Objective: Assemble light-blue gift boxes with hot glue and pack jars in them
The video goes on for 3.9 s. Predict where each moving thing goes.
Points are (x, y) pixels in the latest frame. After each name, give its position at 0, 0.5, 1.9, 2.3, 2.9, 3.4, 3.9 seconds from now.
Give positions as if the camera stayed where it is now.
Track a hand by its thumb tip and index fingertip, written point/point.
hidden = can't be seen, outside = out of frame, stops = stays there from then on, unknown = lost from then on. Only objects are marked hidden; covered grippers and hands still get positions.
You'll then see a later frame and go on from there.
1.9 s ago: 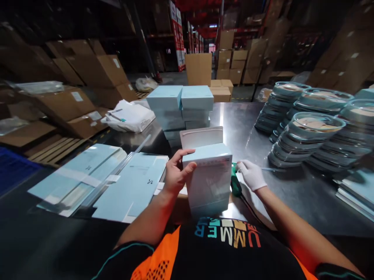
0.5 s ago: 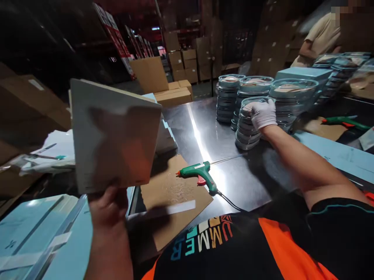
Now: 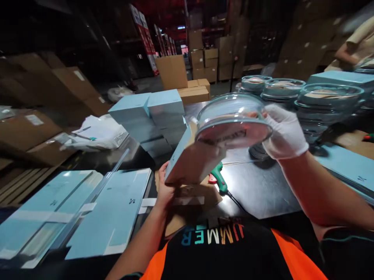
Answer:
green hot glue gun: (218, 176) hidden (232, 163) (204, 168) (210, 180) (215, 190) (215, 190)
light-blue gift box: (190, 159) (198, 181) (189, 179) (189, 182) (185, 181) (188, 182) (180, 185)
clear lidded glass container: (233, 121) (193, 171) hidden hidden hidden hidden hidden
left hand: (186, 180)/(173, 164) (188, 198)/(178, 184) (176, 176)/(170, 169) (188, 180)/(178, 171) (171, 178)/(167, 169) (177, 185)/(173, 174) (173, 190)/(174, 176)
right hand: (254, 108)/(247, 116) (210, 187)/(213, 159) (220, 176)/(217, 168) (203, 180)/(205, 180) unknown

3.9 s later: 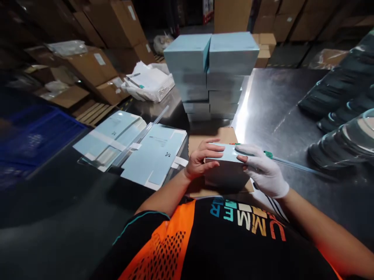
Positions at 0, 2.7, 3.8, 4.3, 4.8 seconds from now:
green hot glue gun: (266, 155) hidden (352, 163) (296, 147) (295, 161)
light-blue gift box: (226, 165) (194, 33) stops
light-blue gift box: (155, 156) (242, 161) (239, 160) (238, 158) (239, 161)
left hand: (217, 167)/(220, 153) (235, 176)/(222, 144) (233, 156)/(222, 139) (240, 161)/(228, 143) (233, 155)/(222, 138)
right hand: (242, 168)/(236, 161) (284, 142)/(273, 141) (301, 169)/(299, 156) (276, 162)/(281, 166) unknown

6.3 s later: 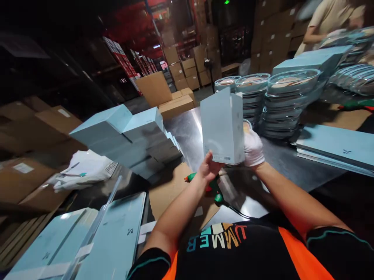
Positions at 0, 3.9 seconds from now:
light-blue gift box: (223, 128) (177, 199)
left hand: (214, 149)/(220, 151) (164, 205)/(164, 194)

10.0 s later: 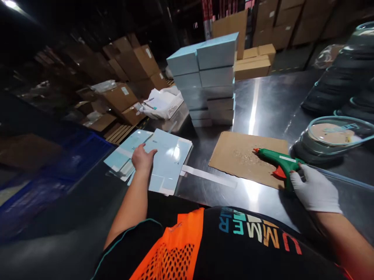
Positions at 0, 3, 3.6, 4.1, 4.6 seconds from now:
green hot glue gun: (282, 163) (291, 168) (299, 167) (301, 166) (305, 165)
light-blue gift box: (164, 160) (253, 155) (247, 166) (256, 171) (249, 172)
left hand: (159, 150)/(149, 146) (257, 167)/(246, 149) (239, 153)/(232, 142) (248, 164)/(243, 151) (240, 170)/(242, 162)
right hand: (290, 169)/(289, 170) (275, 178)/(280, 183) (295, 155)/(288, 168) (276, 149)/(269, 141) (270, 177)/(262, 166)

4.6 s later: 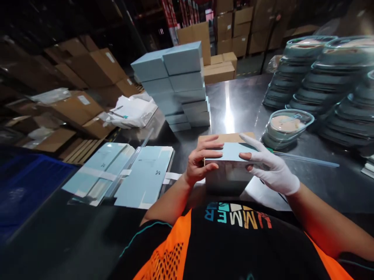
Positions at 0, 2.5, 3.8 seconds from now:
light-blue gift box: (228, 166) (237, 163) (229, 154)
clear lidded glass container: (289, 124) (236, 165) hidden
left hand: (219, 165)/(221, 158) (224, 184)/(216, 158) (222, 163)/(215, 152)
right hand: (245, 167)/(238, 158) (251, 182)/(244, 159) (257, 165)/(256, 163)

